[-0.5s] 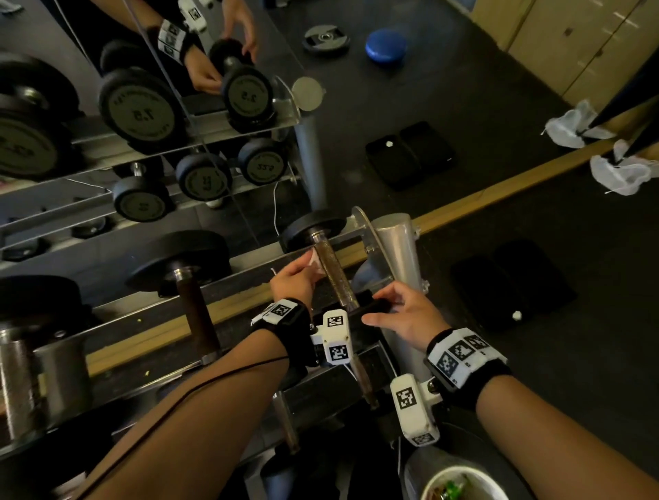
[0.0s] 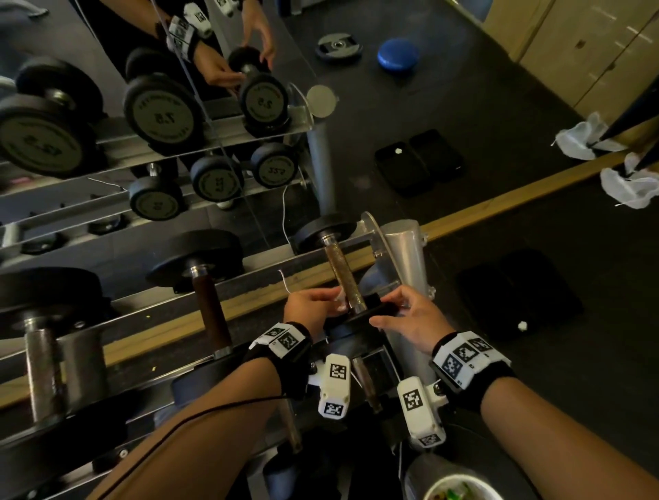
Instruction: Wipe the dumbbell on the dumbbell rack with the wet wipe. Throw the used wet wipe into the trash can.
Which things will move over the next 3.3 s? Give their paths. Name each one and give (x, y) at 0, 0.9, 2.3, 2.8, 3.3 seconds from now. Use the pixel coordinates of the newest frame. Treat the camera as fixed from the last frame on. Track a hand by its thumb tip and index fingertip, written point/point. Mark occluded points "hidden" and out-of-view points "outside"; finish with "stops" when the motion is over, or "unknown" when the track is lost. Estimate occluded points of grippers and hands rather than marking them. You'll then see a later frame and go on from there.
white wet wipe: (341, 299) (345, 307) (341, 315) (415, 361) outside
left hand: (344, 307)/(346, 293) (349, 297)/(351, 300) (340, 315)/(353, 314) (403, 358)/(418, 357) outside
right hand: (370, 323)/(380, 304) (368, 324)/(378, 303) (370, 325)/(379, 300) (549, 423)/(544, 396) outside

